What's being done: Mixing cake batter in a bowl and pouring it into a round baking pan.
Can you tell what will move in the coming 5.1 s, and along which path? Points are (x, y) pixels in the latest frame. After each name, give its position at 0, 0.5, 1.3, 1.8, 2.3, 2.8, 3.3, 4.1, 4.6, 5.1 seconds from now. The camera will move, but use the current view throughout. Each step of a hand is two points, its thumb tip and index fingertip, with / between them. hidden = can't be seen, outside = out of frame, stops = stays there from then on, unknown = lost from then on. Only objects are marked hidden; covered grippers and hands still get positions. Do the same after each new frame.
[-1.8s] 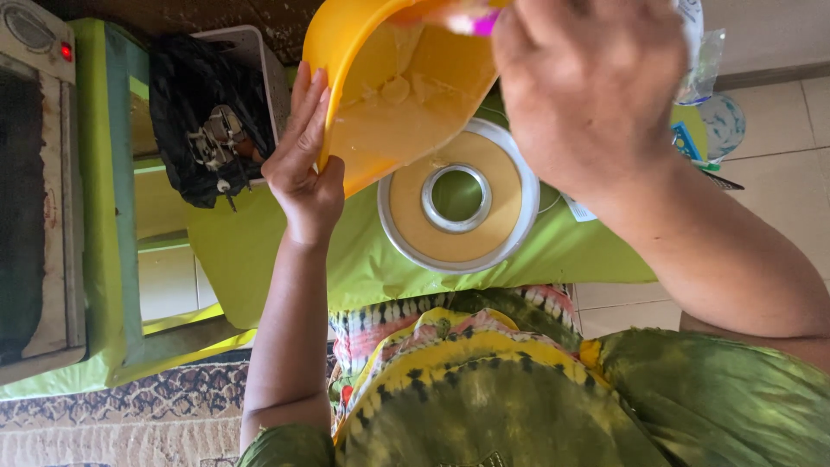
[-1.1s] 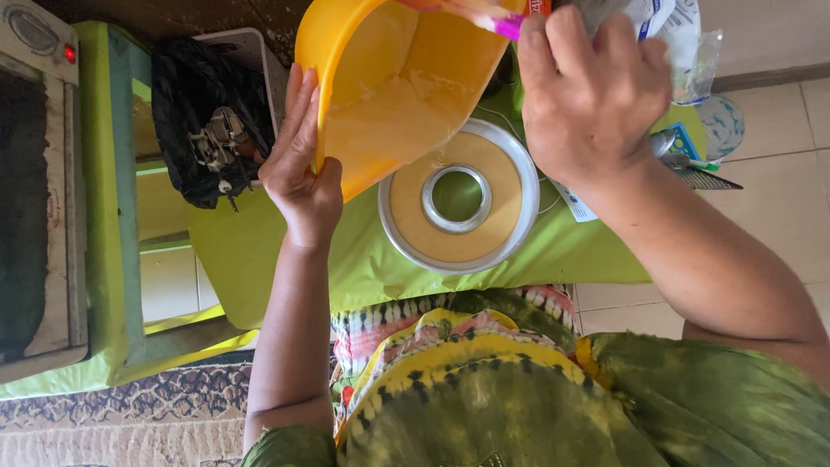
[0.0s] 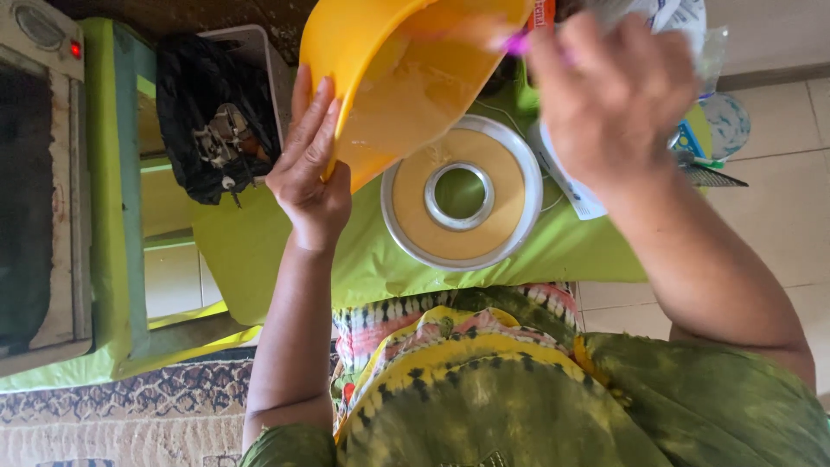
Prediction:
yellow plastic mixing bowl: (402, 75) (410, 73) (407, 69) (405, 70) (406, 69) (406, 70) (390, 77) (401, 77) (389, 84) (387, 93)
pink spatula: (493, 39) (481, 87) (445, 119) (442, 130) (460, 97) (495, 108) (491, 118) (417, 171) (449, 183) (527, 178)
left hand: (341, 165)/(347, 107) (355, 159)/(349, 114) (356, 161)/(360, 106) (355, 160)/(363, 104) (352, 159)/(367, 109) (351, 165)/(360, 110) (346, 165)/(351, 111) (363, 171)/(369, 118) (348, 167)/(343, 107) (350, 178)/(351, 130)
right hand: (523, 13)/(536, 13) (527, 124)/(532, 113) (493, 136)/(490, 120) (490, 131)/(476, 119) (495, 88)/(503, 90) (559, 95)/(549, 106) (530, 148)/(533, 136) (455, 205)/(452, 199) (499, 212)/(493, 203) (570, 213)/(572, 200)

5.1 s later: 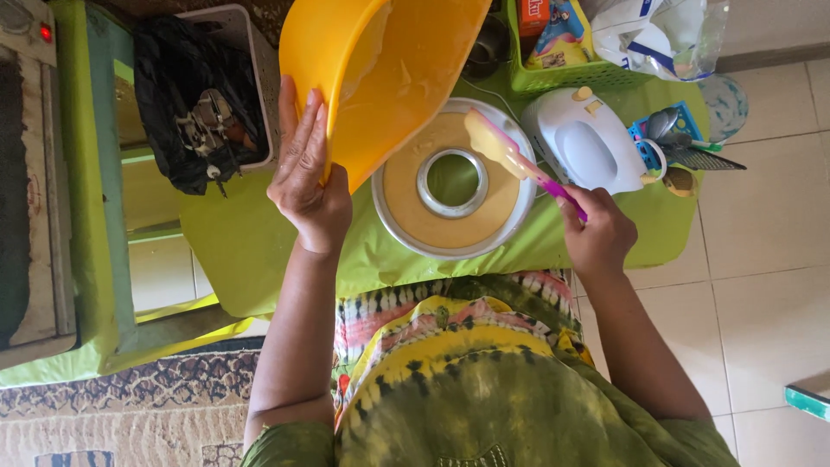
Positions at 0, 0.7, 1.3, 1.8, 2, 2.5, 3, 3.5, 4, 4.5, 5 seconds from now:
yellow plastic mixing bowl: (373, 75) (368, 84) (361, 90) stops
pink spatula: (521, 165) (524, 179) (522, 201) (546, 211) (555, 217) (601, 225) (512, 202) (536, 217) (576, 233) (509, 191) (515, 210)
left hand: (338, 166)/(335, 115) (330, 174)/(321, 120) (312, 170)/(308, 126) (314, 167)/(310, 123) (315, 168)/(311, 122) (324, 172)/(314, 123) (313, 175)/(309, 126) (312, 174)/(308, 127) (314, 173)/(309, 123) (312, 178)/(307, 124) (307, 179)/(301, 125)
right hand: (565, 200)/(568, 186) (560, 224)/(561, 208) (561, 236)/(553, 221) (597, 248)/(582, 233) (609, 251)/(594, 240) (647, 270)/(648, 257) (548, 219)/(551, 224) (577, 238)/(581, 243) (620, 260)/(624, 266) (548, 223)/(549, 210) (555, 239)/(549, 217)

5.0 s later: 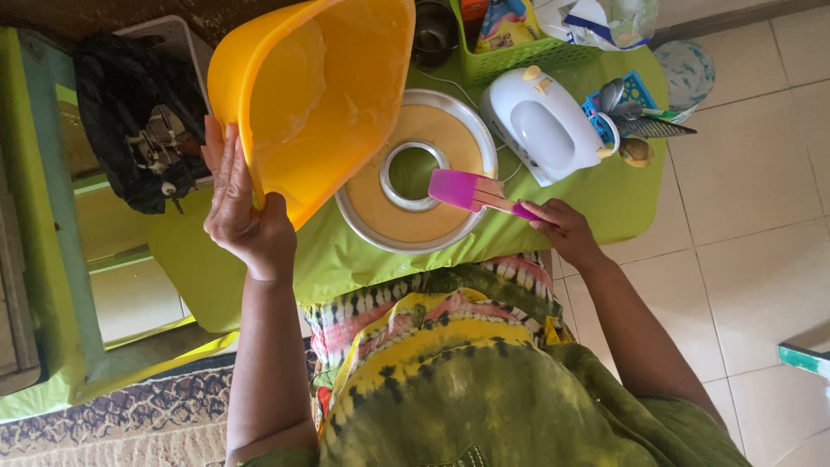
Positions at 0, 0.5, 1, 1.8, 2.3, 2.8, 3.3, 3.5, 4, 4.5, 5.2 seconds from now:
yellow plastic mixing bowl: (311, 101) (312, 99) (309, 97) (297, 97) (298, 87) (268, 105) (275, 106) (282, 106) (293, 107) (285, 107) (210, 113)
pink spatula: (490, 200) (516, 211) (564, 182) (426, 143) (415, 155) (508, 180) (549, 202) (524, 192) (475, 177) (523, 163) (479, 119)
left hand: (266, 191)/(246, 138) (269, 191)/(248, 136) (271, 192)/(244, 138) (287, 208)/(246, 164) (289, 184)/(255, 149) (254, 195)/(200, 162) (260, 191)/(210, 152) (268, 194)/(222, 157) (278, 200)/(246, 164) (284, 204)/(245, 157) (189, 198)/(88, 165)
right hand: (533, 224)/(525, 203) (561, 238)/(552, 218) (614, 221)/(605, 206) (454, 181)/(447, 153) (463, 197)/(447, 170) (551, 214)/(548, 202) (600, 237)/(597, 231) (575, 222)/(572, 212) (522, 193)/(524, 192) (584, 184)/(584, 181) (542, 131)/(547, 125)

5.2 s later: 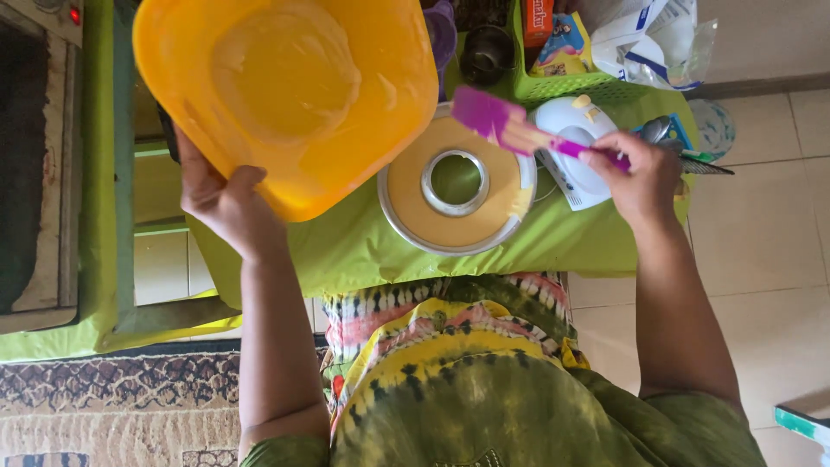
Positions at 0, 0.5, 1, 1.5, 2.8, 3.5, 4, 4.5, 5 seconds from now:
yellow plastic mixing bowl: (290, 88) (295, 89) (290, 80) (303, 75) (311, 84) (322, 75) (335, 73) (378, 82) (391, 80)
pink spatula: (529, 135) (508, 88) (477, 117) (416, 170) (578, 192) (482, 151) (559, 199) (518, 86) (459, 132)
left hand: (252, 165)/(175, 117) (242, 161)/(170, 102) (255, 147)/(174, 97) (287, 150)/(200, 102) (282, 166)/(215, 111) (300, 157)/(224, 105) (307, 165)/(244, 116) (341, 165)/(285, 117) (349, 161)/(300, 111)
right hand: (589, 154)/(596, 149) (562, 107)/(569, 102) (523, 145)/(530, 146) (471, 200)/(473, 198) (641, 215)/(630, 200) (532, 152)/(526, 148) (615, 221)/(611, 216) (581, 127)/(567, 109) (504, 160)/(498, 150)

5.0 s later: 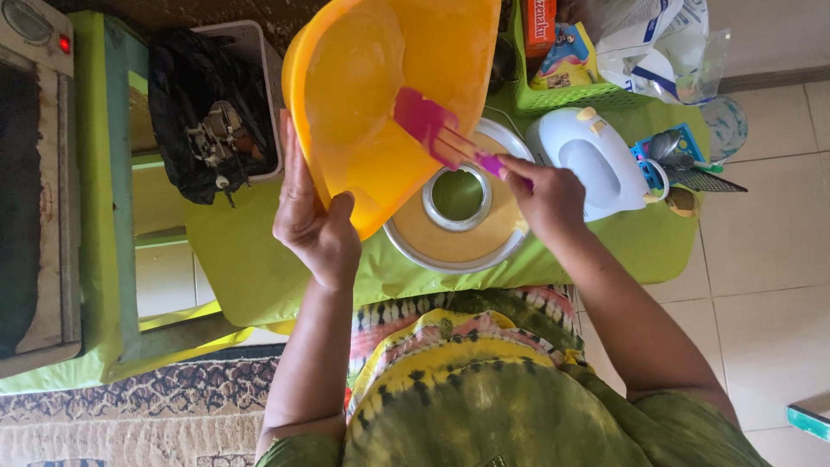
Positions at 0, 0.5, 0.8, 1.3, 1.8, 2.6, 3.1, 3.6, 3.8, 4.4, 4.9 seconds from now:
yellow plastic mixing bowl: (386, 101) (380, 93) (380, 89) (382, 101) (368, 114) (343, 119) (346, 120) (355, 124) (371, 128) (418, 133) (422, 128)
pink spatula: (456, 143) (393, 198) (399, 220) (384, 182) (530, 178) (551, 235) (581, 247) (588, 188) (509, 166) (466, 119) (415, 145)
left hand: (347, 181)/(296, 137) (357, 171)/(313, 143) (379, 168)/(348, 146) (343, 176)/(291, 155) (326, 173)/(280, 153) (303, 175)/(253, 157) (307, 174)/(258, 154) (311, 179)/(266, 156) (331, 181)/(288, 154) (378, 212)/(343, 151) (379, 209)/(344, 137)
right hand: (503, 170)/(496, 159) (453, 227)/(440, 216) (433, 243)/(421, 226) (437, 221)/(426, 206) (573, 222)/(574, 209) (601, 262)/(578, 247) (640, 279)/(613, 266) (630, 248)/(625, 221) (549, 215)/(542, 194) (503, 171)/(495, 149) (470, 185)/(460, 164)

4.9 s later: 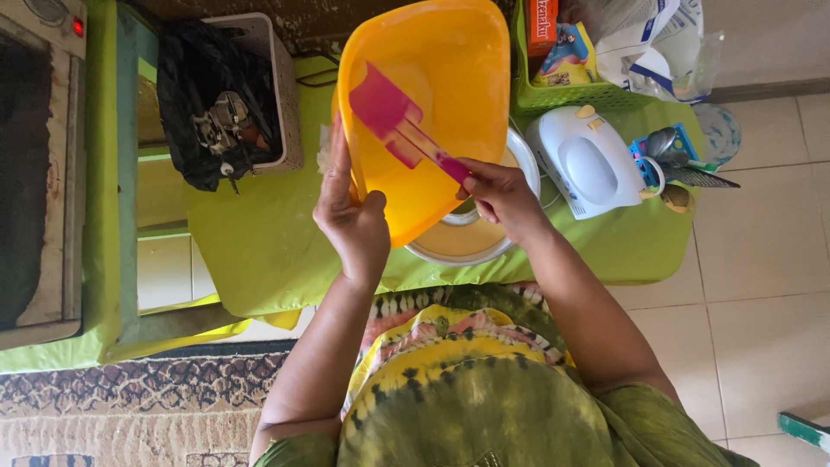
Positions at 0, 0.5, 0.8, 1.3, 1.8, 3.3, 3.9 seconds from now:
yellow plastic mixing bowl: (421, 117) (352, 120) (348, 118) (392, 118) (441, 131) (348, 122) (396, 129)
pink spatula: (415, 137) (557, 194) (567, 236) (546, 197) (500, 133) (567, 234) (558, 191)
left hand: (376, 198)/(344, 122) (319, 200)/(262, 136) (317, 201)/(252, 135) (343, 201)/(307, 132) (365, 202)/(358, 127) (302, 204)/(250, 138) (335, 208)/(298, 145)
right hand: (468, 179)/(459, 158) (602, 228)/(598, 208) (624, 269)/(600, 258) (602, 230)/(599, 216) (551, 163)/(549, 160) (618, 260)/(601, 247) (616, 220)/(619, 201)

